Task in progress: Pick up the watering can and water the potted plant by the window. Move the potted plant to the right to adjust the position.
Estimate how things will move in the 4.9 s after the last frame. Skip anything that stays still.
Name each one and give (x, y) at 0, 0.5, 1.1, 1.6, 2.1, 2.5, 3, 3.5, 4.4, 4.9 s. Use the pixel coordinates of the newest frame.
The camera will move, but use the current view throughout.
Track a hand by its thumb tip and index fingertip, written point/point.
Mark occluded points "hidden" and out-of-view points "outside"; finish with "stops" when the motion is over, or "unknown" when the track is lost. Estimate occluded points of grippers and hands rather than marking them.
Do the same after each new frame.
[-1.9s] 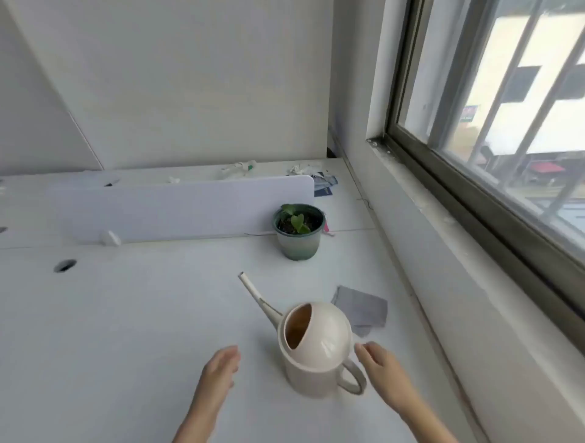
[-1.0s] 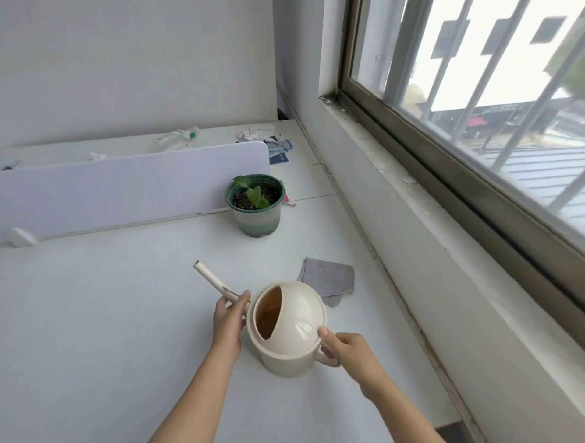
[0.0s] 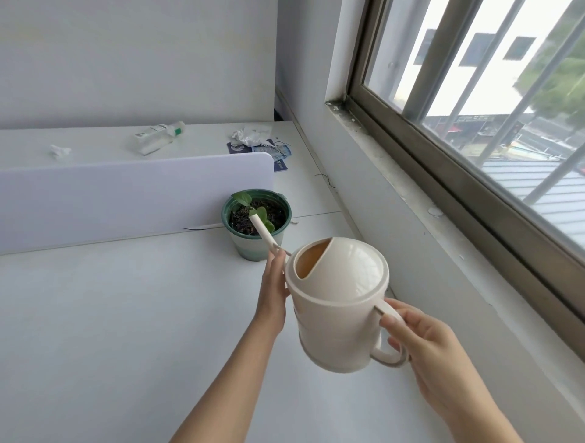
cream watering can: (337, 301) (353, 268) (345, 266) (334, 282) (356, 333) (322, 362) (262, 383) (237, 390) stops
left hand: (287, 250)/(294, 264) (307, 221)/(316, 235) (296, 229)/(303, 237) (282, 237)/(292, 238) (312, 288)/(304, 283) (274, 332)/(256, 314) (202, 379)/(180, 360) (177, 405)/(138, 381) (223, 211)/(214, 208) (225, 202)/(228, 201)
right hand: (379, 318)/(370, 331) (392, 264)/(373, 279) (384, 273)/(362, 277) (360, 278)/(354, 303) (398, 350)/(389, 364) (374, 377)/(362, 392) (315, 389)/(313, 408) (286, 387)/(290, 398) (292, 214)/(293, 209) (289, 209)/(280, 212)

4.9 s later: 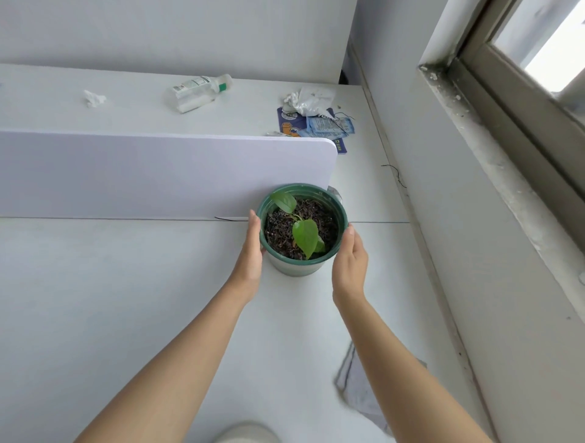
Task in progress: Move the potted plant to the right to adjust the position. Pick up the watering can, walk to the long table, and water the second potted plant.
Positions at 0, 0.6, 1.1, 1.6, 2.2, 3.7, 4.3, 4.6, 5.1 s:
cream watering can: (247, 435) (247, 435) (247, 435) (247, 435) (258, 430) hidden hidden hidden hidden
left hand: (261, 208)/(267, 200) (263, 223)/(263, 210) (169, 249)/(176, 222) outside outside/(87, 436) unknown
right hand: (347, 227)/(333, 224) (344, 222)/(342, 213) (359, 258)/(354, 251) outside outside unknown

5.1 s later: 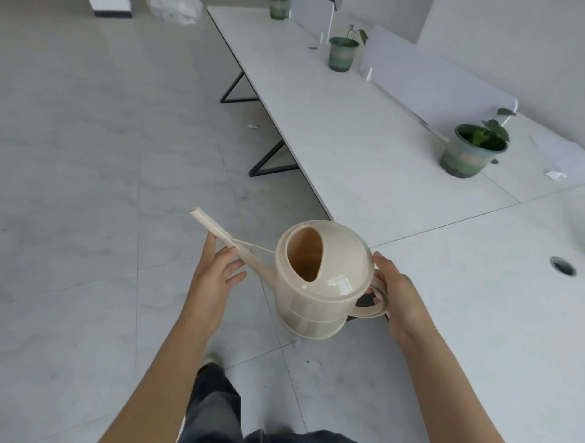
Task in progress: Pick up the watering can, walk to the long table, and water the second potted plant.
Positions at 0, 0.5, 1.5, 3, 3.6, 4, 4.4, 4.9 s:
cream watering can: (321, 278) (295, 203) (396, 166) (460, 188) (461, 177) (459, 174) (457, 176) (466, 195)
left hand: (233, 243)/(217, 221) (235, 145)/(234, 132) (383, 105)/(389, 95) (481, 130)/(479, 150) (479, 138)/(473, 138) (472, 125)/(468, 130) (471, 131)/(473, 137) (483, 135)/(483, 142)
right hand: (372, 253)/(365, 285) (323, 180)/(303, 196) (422, 146)/(408, 149) (470, 118)/(454, 123) (461, 75)/(457, 115) (465, 111)/(456, 109) (462, 75)/(458, 114) (473, 136)/(463, 121)

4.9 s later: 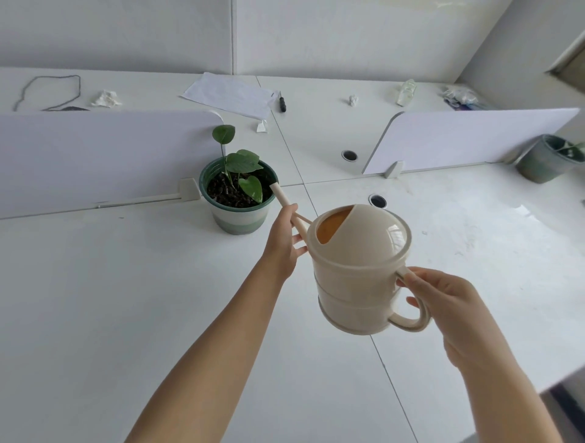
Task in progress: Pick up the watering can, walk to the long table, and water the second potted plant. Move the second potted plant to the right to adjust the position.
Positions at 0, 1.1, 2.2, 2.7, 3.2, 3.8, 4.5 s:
cream watering can: (358, 268) (325, 289) (271, 338) (275, 354) stops
left hand: (297, 206)/(297, 207) (247, 236)/(252, 230) (186, 382)/(172, 356) (188, 247)/(168, 233) (203, 173)/(215, 171) (184, 176)/(189, 173) (172, 216)/(172, 206)
right hand: (395, 272)/(385, 282) (369, 306)/(365, 331) (332, 327)/(341, 350) (305, 216)/(295, 216) (279, 182)/(271, 179) (286, 175)/(283, 175) (319, 197)/(304, 196)

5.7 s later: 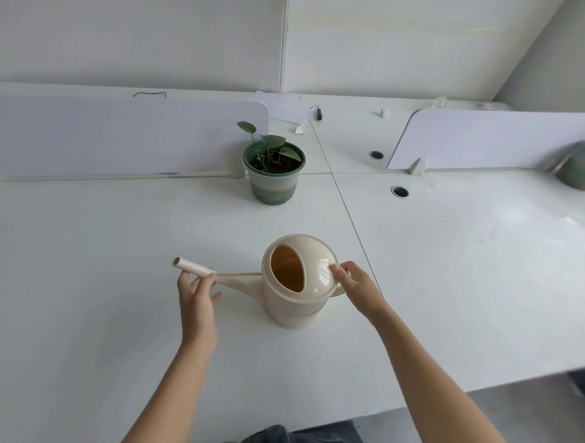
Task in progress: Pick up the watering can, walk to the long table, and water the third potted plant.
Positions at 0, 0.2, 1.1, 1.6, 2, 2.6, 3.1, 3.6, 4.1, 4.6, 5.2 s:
cream watering can: (298, 279) (296, 279) outside outside outside outside outside outside outside outside outside
left hand: (210, 274)/(197, 260) (211, 277)/(210, 265) outside unknown
right hand: (328, 263)/(336, 279) (329, 263)/(339, 279) outside/(252, 442) outside unknown

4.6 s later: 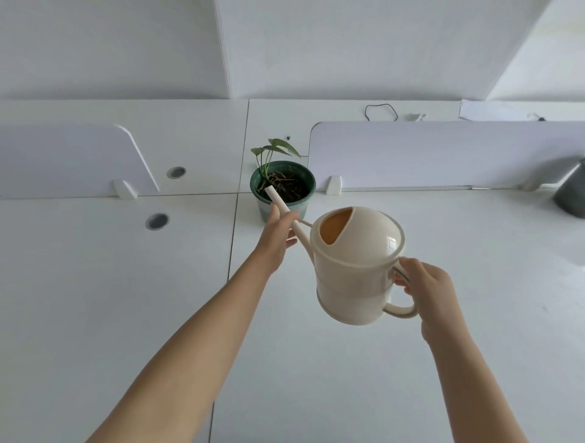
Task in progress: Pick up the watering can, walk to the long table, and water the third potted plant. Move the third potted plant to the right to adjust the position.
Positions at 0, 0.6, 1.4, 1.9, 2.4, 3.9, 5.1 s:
cream watering can: (356, 264) (381, 260) (368, 254) (364, 260) (376, 298) (292, 335) (292, 335)
left hand: (300, 212)/(285, 194) (318, 196)/(318, 204) (305, 196)/(307, 202) (304, 195)/(306, 197) (311, 235)/(307, 230) (199, 291)/(162, 275) (261, 167)/(255, 179)
right hand: (396, 263)/(390, 279) (408, 245)/(413, 267) (388, 231)/(385, 250) (384, 237)/(383, 256) (418, 302)/(412, 320) (339, 283)/(334, 294) (301, 176)/(302, 173)

